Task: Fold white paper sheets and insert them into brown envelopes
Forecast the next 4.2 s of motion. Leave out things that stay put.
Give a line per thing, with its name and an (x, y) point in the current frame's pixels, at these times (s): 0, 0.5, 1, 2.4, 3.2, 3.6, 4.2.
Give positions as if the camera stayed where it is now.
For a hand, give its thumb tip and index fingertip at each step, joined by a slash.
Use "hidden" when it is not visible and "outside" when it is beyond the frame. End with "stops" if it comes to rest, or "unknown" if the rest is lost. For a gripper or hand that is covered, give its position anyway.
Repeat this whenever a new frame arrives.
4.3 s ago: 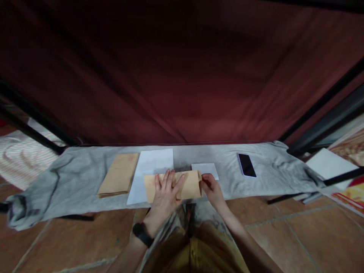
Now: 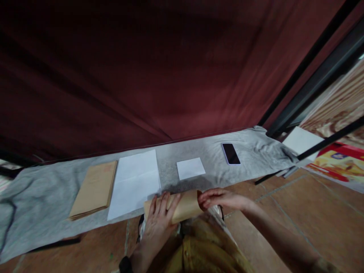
brown envelope: (173, 208) (168, 202) (164, 202) (163, 203) (169, 202) (170, 202) (173, 200)
small folded white paper: (191, 168) (190, 167) hidden (198, 187) (192, 190) (189, 190) (192, 187)
left hand: (174, 217)/(179, 195) (165, 211)/(164, 190) (162, 212)/(159, 192) (162, 210)/(159, 191) (169, 210)/(165, 189) (173, 210)/(169, 189) (175, 208)/(174, 187)
right hand: (207, 201)/(200, 197) (198, 166)/(203, 164) unknown

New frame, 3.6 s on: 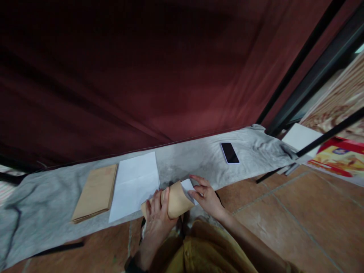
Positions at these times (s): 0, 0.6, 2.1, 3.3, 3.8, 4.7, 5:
brown envelope: (169, 202) (172, 201) (178, 174) (187, 167) (182, 165) stops
left hand: (172, 211)/(168, 190) (175, 209)/(172, 188) (172, 195)/(166, 191) (189, 184)/(177, 174) (182, 185)/(180, 176) (185, 174)/(183, 165) (184, 180)/(182, 171)
right hand: (190, 192)/(190, 198) (193, 194)/(190, 194) (197, 183)/(195, 181) (195, 178)/(196, 179) (195, 183)/(190, 175) (189, 189)/(185, 181) (189, 189)/(184, 181)

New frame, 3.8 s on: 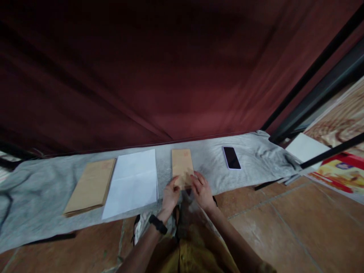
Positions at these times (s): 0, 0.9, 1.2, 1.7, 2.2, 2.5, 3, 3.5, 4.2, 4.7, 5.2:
brown envelope: (183, 166) (182, 166) (182, 165) (181, 168) (182, 167) (182, 167) (182, 167) (182, 166) (212, 155) (215, 156) (215, 158)
left hand: (180, 187)/(179, 177) (185, 176)/(183, 166) (182, 182)/(181, 172) (176, 193)/(180, 187) (175, 190)/(179, 185) (181, 196)/(184, 186) (177, 197)/(178, 188) (175, 183)/(170, 176) (188, 185)/(187, 184) (186, 194)/(184, 193) (180, 199)/(179, 197)
right hand: (194, 186)/(190, 177) (187, 191)/(184, 183) (187, 192)/(183, 183) (189, 189)/(185, 186) (190, 184)/(188, 183) (189, 187)/(185, 183) (191, 196)/(188, 185) (188, 191)/(186, 184) (213, 169)/(215, 174) (215, 168)/(217, 171) (218, 175)/(218, 175)

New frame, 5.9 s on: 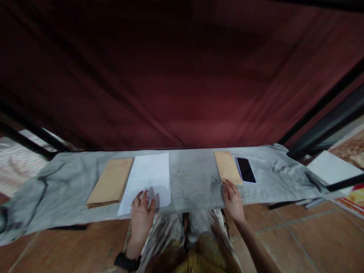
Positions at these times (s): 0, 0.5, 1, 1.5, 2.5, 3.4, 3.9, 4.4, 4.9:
creased white paper sheet: (147, 181) (150, 185) (148, 185) (180, 187) (201, 172) (195, 181) stops
left hand: (154, 199)/(150, 192) (154, 209)/(136, 200) (152, 215)/(144, 200) unknown
right hand: (225, 191)/(221, 184) (173, 191)/(173, 190) (171, 186)/(170, 186) (200, 185)/(200, 186) (219, 177)/(215, 171) (217, 200)/(209, 189) (216, 202)/(209, 193) (215, 202)/(209, 192) (217, 201)/(211, 197)

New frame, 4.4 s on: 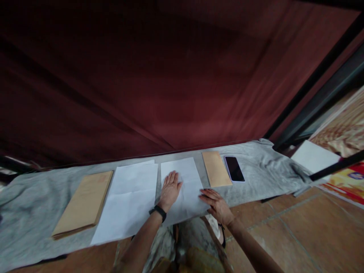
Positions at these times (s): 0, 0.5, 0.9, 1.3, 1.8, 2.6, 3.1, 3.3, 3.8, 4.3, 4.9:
left hand: (181, 184)/(180, 175) (166, 222)/(176, 209) (168, 208)/(170, 211) (169, 194)/(167, 201) (168, 182)/(167, 187) (169, 178)/(165, 179) (170, 177)/(167, 178) (169, 178)/(167, 177) (170, 178)/(168, 177) (170, 178)/(167, 177) (177, 183)/(177, 176)
right hand: (206, 208)/(199, 198) (207, 208)/(200, 204) (209, 203)/(204, 202) (206, 192)/(204, 195) (202, 180)/(204, 183) (202, 177)/(205, 178) (204, 180)/(206, 177) (205, 183)/(204, 177) (197, 186)/(199, 178) (187, 187)/(187, 178) (187, 188)/(187, 178)

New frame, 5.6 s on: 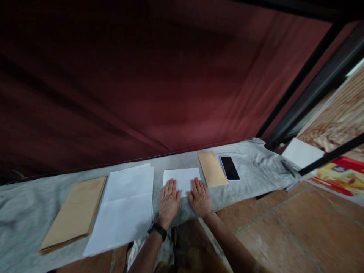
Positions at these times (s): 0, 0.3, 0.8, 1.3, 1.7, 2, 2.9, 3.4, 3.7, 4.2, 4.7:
brown envelope: (213, 169) (213, 169) (207, 164) (207, 164) (207, 164) (209, 164) (214, 173) stops
left hand: (178, 193)/(176, 182) (180, 195)/(178, 184) (187, 203)/(188, 191) (188, 203)/(188, 191) (187, 203)/(188, 191) (187, 203)/(188, 191) (187, 203)/(188, 191) (186, 204)/(187, 192) (186, 205)/(183, 191) (183, 207)/(183, 194) (173, 208)/(173, 194)
right hand: (189, 193)/(193, 181) (191, 195)/(196, 184) (188, 178)/(187, 174) (201, 179)/(199, 174) (210, 183)/(212, 184) (209, 177)/(212, 179) (222, 195)/(220, 195) (180, 187)/(179, 178) (189, 174)/(188, 169) (194, 174)/(190, 173) (198, 180)/(200, 180)

